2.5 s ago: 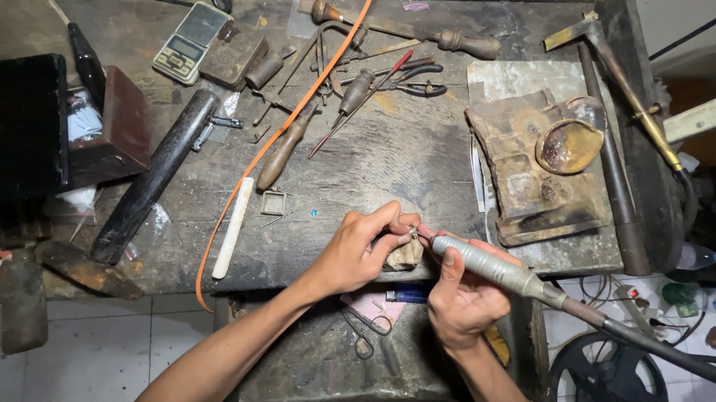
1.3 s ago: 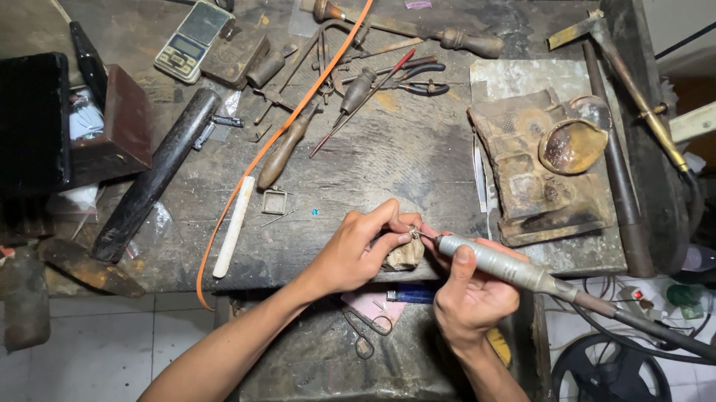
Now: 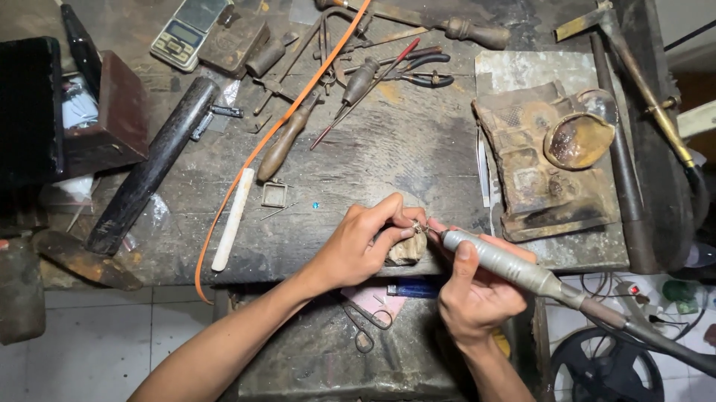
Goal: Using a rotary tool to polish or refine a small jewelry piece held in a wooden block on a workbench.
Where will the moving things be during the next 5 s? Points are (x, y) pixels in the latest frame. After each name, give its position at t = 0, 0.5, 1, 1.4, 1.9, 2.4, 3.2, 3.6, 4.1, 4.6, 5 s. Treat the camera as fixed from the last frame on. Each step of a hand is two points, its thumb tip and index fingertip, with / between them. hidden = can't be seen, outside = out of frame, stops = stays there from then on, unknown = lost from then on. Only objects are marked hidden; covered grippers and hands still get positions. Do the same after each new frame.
left hand: (406, 229)/(392, 230) (404, 228)/(400, 228) (402, 228)/(396, 230) (403, 228)/(395, 229) (409, 230)/(403, 230) (405, 229)/(400, 228) (404, 230)/(396, 229) (406, 230)/(396, 230) (417, 231)/(411, 230) stops
right hand: (467, 242)/(481, 239) (456, 245)/(480, 245) (449, 242)/(470, 240) (446, 240)/(470, 237) (460, 241)/(480, 238) (454, 240)/(475, 238) (446, 243)/(468, 238) (458, 242)/(475, 240) (443, 238)/(466, 239) (442, 238)/(465, 238) (452, 234)/(472, 237)

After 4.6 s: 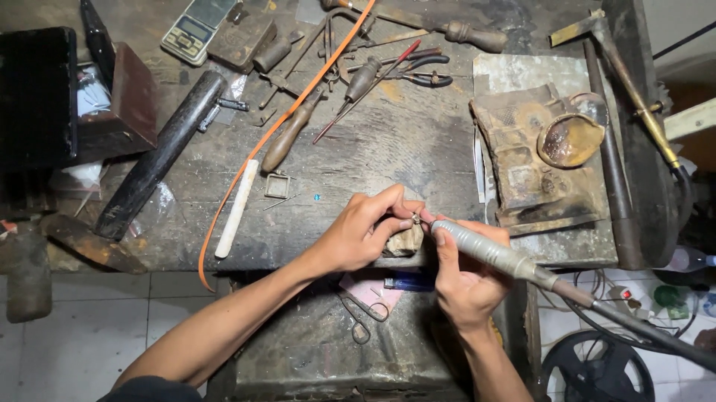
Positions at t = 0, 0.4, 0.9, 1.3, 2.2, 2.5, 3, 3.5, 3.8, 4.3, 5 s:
silver rotary tool handpiece: (492, 255) (501, 250) (494, 252) (496, 250) (519, 253) (524, 254) (525, 259) (518, 265) (488, 280) (455, 288) (475, 289)
small silver ring: (416, 219) (417, 219) (416, 218) (416, 218) (411, 212) (398, 214) (351, 227) stops
white stick: (237, 209) (237, 209) (237, 209) (237, 209) (237, 209) (237, 209) (237, 209) (239, 196) (293, 226) (370, 281) (319, 242)
orange cable: (283, 116) (283, 116) (283, 116) (283, 116) (283, 116) (283, 116) (283, 116) (280, 113) (271, 97) stops
left hand: (415, 220)/(409, 219) (415, 220)/(408, 219) (405, 218)/(397, 217) (407, 217)/(406, 217) (408, 217)/(406, 203) (396, 221)/(400, 203) (368, 271)/(359, 258) (244, 216)/(229, 211) (288, 245)/(287, 231) (369, 292)/(372, 264) (317, 260)/(314, 232)
right hand: (438, 227)/(460, 227) (449, 223)/(467, 226) (444, 231)/(463, 226) (444, 230)/(462, 224) (474, 228)/(488, 225) (478, 231)/(493, 227) (482, 232)/(495, 231) (476, 240)/(489, 236) (445, 264)/(458, 253) (413, 287)/(427, 268) (431, 282)/(445, 266)

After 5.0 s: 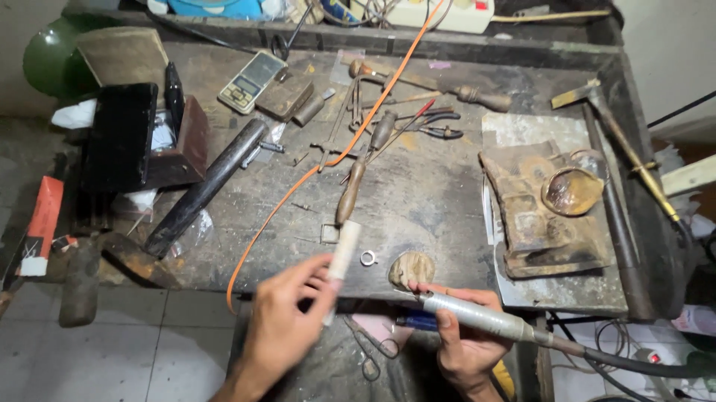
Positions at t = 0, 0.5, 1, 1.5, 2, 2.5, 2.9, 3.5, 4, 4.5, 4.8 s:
silver rotary tool handpiece: (481, 318) (501, 302) (501, 293) (508, 286) (516, 281) (512, 280) (513, 280) (509, 285) stops
small silver ring: (368, 258) (368, 258) (368, 258) (394, 254) (421, 249) stops
white stick: (339, 268) (267, 233) stops
jeweler's saw with wooden handle: (358, 170) (357, 166) (307, 155) stops
left hand: (336, 284)/(335, 259) (363, 221)/(359, 192) (290, 181)/(303, 162) (367, 258)/(391, 247) (420, 253)/(426, 245) (418, 249)/(426, 247) (418, 247)/(420, 251) (420, 250)/(418, 251) (422, 251)/(411, 255) stops
right hand: (440, 310)/(454, 296) (465, 289)/(498, 282) (468, 282)/(501, 277) (480, 276)/(519, 268) (500, 275)/(512, 262) (493, 274)/(500, 259) (491, 272)/(500, 263) (484, 271)/(497, 269) (480, 269)/(497, 269) stops

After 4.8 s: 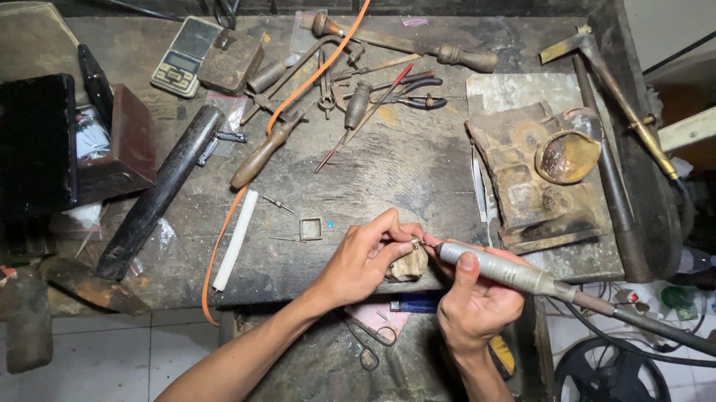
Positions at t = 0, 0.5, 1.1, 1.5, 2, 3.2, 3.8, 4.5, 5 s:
right hand: (469, 255)/(487, 252) (468, 255)/(486, 251) (467, 256)/(486, 252) (467, 255)/(485, 252) (469, 256)/(485, 252) (460, 253)/(481, 249) (458, 252)/(472, 245) (454, 252)/(469, 247) (487, 261)/(497, 245)

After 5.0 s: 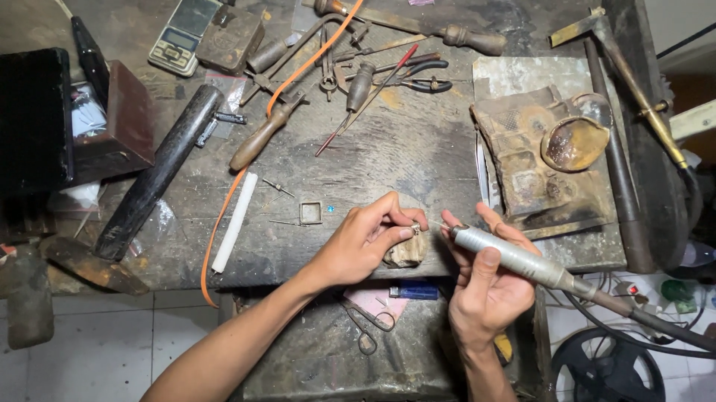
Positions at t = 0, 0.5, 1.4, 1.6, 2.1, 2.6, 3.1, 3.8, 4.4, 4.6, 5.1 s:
silver rotary tool handpiece: (514, 258) (503, 259) (496, 262) (495, 263) (500, 265) (495, 262) (494, 259) (502, 259) stops
right hand: (489, 247)/(499, 232) (468, 243)/(486, 237) (451, 240)/(469, 238) (450, 238)/(469, 237) (460, 242)/(476, 241) (457, 241)/(475, 237) (450, 236)/(467, 235) (461, 238)/(471, 236) (443, 229)/(460, 231) (447, 230)/(464, 232) (457, 231)/(471, 235)

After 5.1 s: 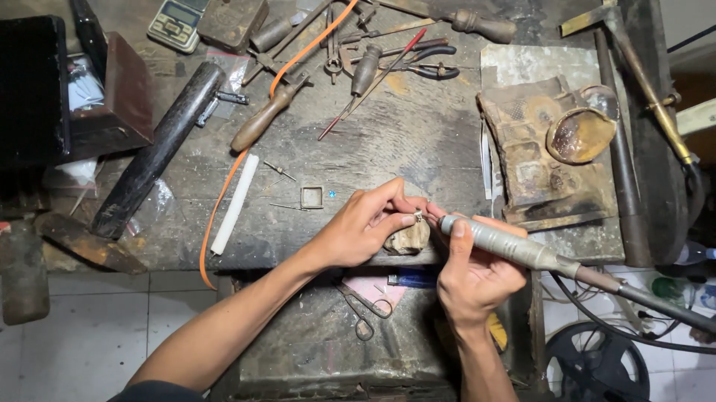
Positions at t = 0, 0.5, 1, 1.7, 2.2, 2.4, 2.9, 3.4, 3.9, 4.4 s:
silver rotary tool handpiece: (503, 245) (500, 245) (507, 247) (498, 245) (500, 244) (508, 247) (500, 243) (521, 253) (525, 254) (542, 264)
small silver ring: (418, 214) (417, 216) (418, 215) (419, 216) (419, 216) (419, 215) (419, 215) (418, 215) (417, 214) (401, 217)
right hand: (459, 218)/(473, 222) (455, 221)/(468, 222) (464, 220)/(476, 223) (451, 219)/(470, 223) (453, 217)/(471, 221) (463, 217)/(473, 218) (455, 217)/(469, 222) (477, 219)/(487, 222) (483, 226)/(491, 227) (507, 235)/(510, 236)

